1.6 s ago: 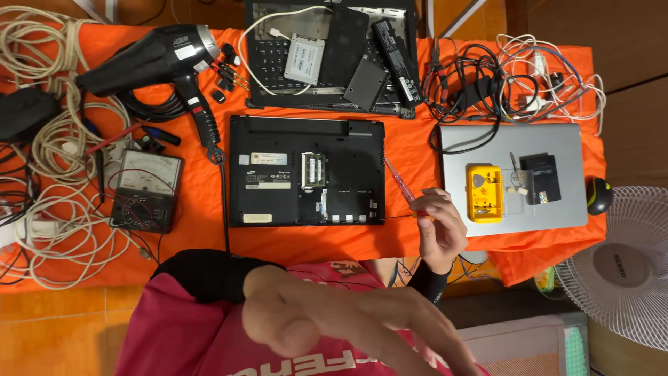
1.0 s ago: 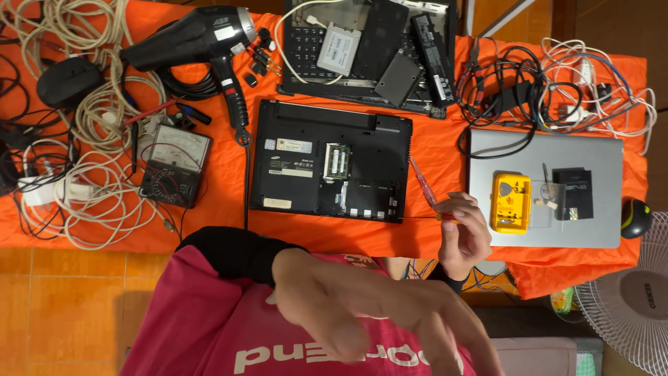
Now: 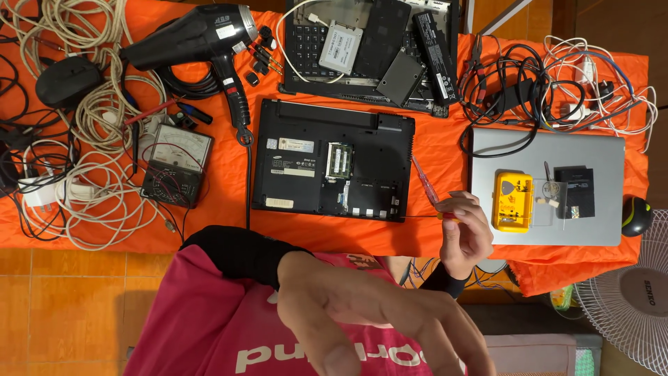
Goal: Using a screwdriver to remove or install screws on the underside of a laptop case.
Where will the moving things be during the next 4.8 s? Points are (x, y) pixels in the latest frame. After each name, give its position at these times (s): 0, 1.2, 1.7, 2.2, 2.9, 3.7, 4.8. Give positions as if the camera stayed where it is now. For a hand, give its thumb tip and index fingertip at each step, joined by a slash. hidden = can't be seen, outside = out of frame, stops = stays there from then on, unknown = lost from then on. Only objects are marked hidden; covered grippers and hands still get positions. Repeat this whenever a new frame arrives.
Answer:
yellow-handled screwdriver: (443, 216) (451, 225) (449, 224) (469, 219) (469, 216) (472, 209) (456, 219)
left hand: (272, 223)/(313, 240) outside outside (470, 368)/(503, 351) outside/(496, 339) (337, 182)/(332, 152) (321, 193)/(301, 143)
right hand: (446, 217)/(456, 209) (452, 227)/(462, 218) (451, 226)/(460, 217) (473, 225)/(483, 217) (473, 210)/(484, 202) (458, 207)/(477, 204) (452, 219)/(462, 212)

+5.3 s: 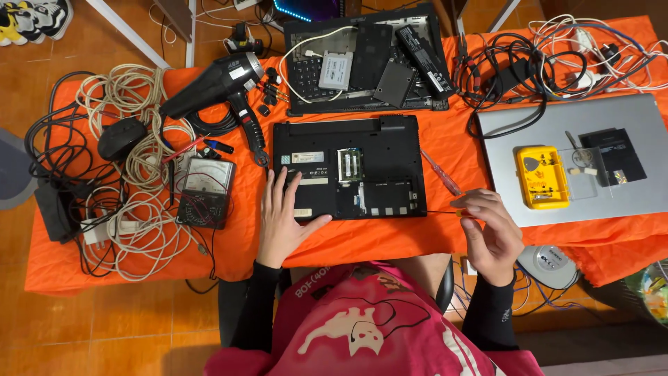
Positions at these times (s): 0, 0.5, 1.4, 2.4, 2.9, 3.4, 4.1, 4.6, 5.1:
yellow-handled screwdriver: (462, 213) (465, 204) (475, 196) (486, 200) (488, 202) (486, 200) (486, 199) (471, 206) (467, 202)
left hand: (328, 216)/(297, 174) (329, 214)/(300, 173) (334, 209)/(305, 166) (339, 206)/(310, 162) (339, 205)/(311, 162) (339, 205)/(311, 161) (339, 204)/(311, 160) (331, 212)/(302, 169) (329, 212)/(300, 170)
right hand: (459, 215)/(470, 205) (462, 205)/(470, 190) (467, 199)/(485, 181) (485, 203)/(508, 187) (485, 204)/(508, 189) (483, 203)/(503, 190) (491, 200)/(502, 189) (467, 210)/(484, 196) (469, 202)/(484, 189)

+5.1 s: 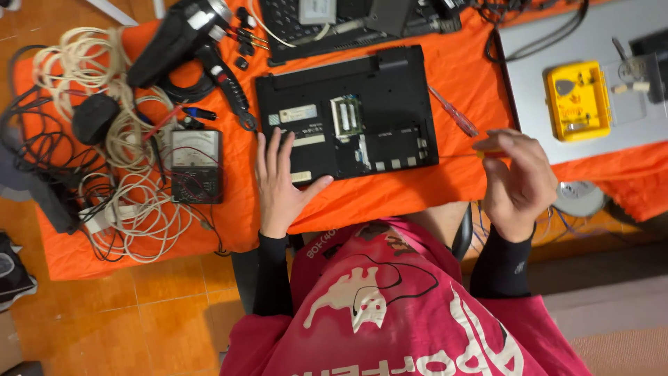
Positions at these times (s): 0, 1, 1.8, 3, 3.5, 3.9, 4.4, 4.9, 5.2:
left hand: (328, 178)/(290, 136) (429, 202)/(426, 163) (427, 203)/(423, 165) (425, 202)/(425, 165) (424, 203)/(425, 167) (424, 203)/(423, 167) (421, 206)/(420, 169) (426, 204)/(423, 170) (425, 200)/(424, 167)
right hand: (483, 155)/(501, 138) (476, 144)/(488, 132) (494, 151)/(508, 148) (473, 150)/(478, 142) (487, 145)/(502, 136) (488, 146)/(503, 137) (493, 151)/(502, 140) (483, 152)/(502, 137) (486, 149)/(508, 133)

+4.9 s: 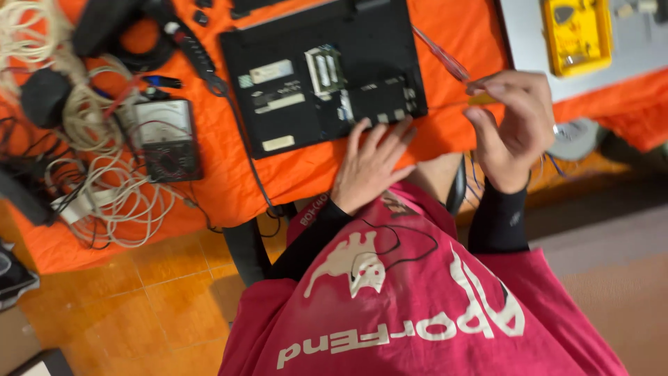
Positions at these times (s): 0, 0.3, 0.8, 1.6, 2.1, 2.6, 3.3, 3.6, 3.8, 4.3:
yellow-handled screwdriver: (472, 100) (470, 97) (469, 104) (448, 83) (459, 92) (469, 93) (462, 99) stops
left hand: (412, 166)/(407, 129) (411, 161)/(408, 125) (412, 162)/(409, 125) (411, 160)/(406, 134) (414, 159)/(407, 133) (413, 159)/(406, 133) (411, 161)/(405, 135) (412, 164)/(408, 133) (404, 160)/(409, 121) (402, 160)/(400, 116)
right hand: (470, 101)/(490, 80) (473, 97)/(497, 74) (469, 106)/(487, 90) (440, 85)/(443, 64) (470, 87)/(468, 71) (476, 85)/(481, 70) (459, 106)/(467, 94) (456, 109)/(465, 94) (460, 106)/(475, 88) (463, 104)/(479, 83)

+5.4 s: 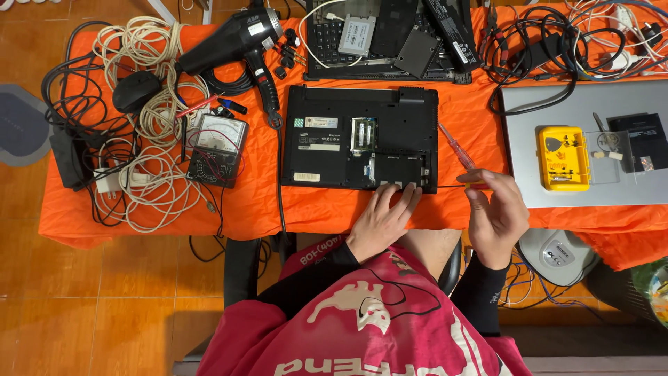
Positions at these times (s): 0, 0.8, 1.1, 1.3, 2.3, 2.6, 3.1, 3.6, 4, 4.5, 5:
yellow-handled screwdriver: (470, 186) (476, 183) (478, 182) (478, 180) (487, 181) (483, 179) (480, 179) (478, 181) (476, 179) (471, 184) (474, 187)
right hand: (468, 189)/(483, 174) (478, 184)/(493, 169) (476, 181)/(494, 172) (479, 181)/(496, 166) (488, 176)/(499, 169) (486, 178)/(503, 161) (477, 178)/(495, 166) (478, 183)/(493, 167) (480, 181)/(496, 162) (471, 184)/(481, 171) (473, 189)/(486, 181)

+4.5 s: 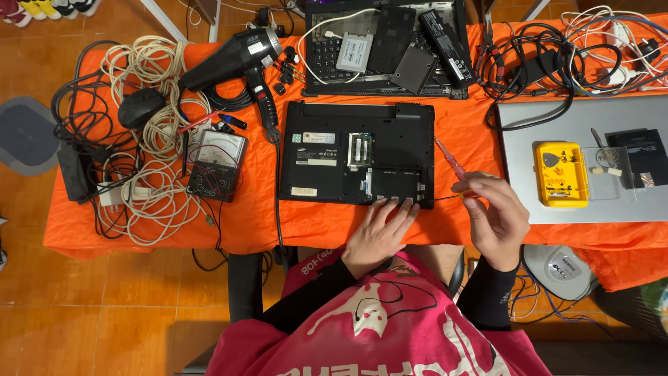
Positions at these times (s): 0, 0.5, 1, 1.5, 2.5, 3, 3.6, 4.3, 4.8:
yellow-handled screwdriver: (463, 195) (465, 199) (465, 201) (463, 197) (469, 205) (480, 214) (472, 210) (469, 210) (466, 211)
left hand: (405, 245)/(416, 205) (406, 244)/(416, 205) (406, 245)/(416, 205) (406, 244)/(416, 205) (401, 228)/(415, 212) (401, 225)/(414, 220) (406, 221)/(412, 210) stops
right hand: (463, 196)/(472, 183) (465, 201)/(477, 192) (457, 206)/(475, 195) (461, 202)/(476, 187) (466, 206)/(479, 196) (473, 217)/(485, 211) (468, 211)/(479, 207) (458, 212)/(471, 205) (455, 216)/(470, 206)

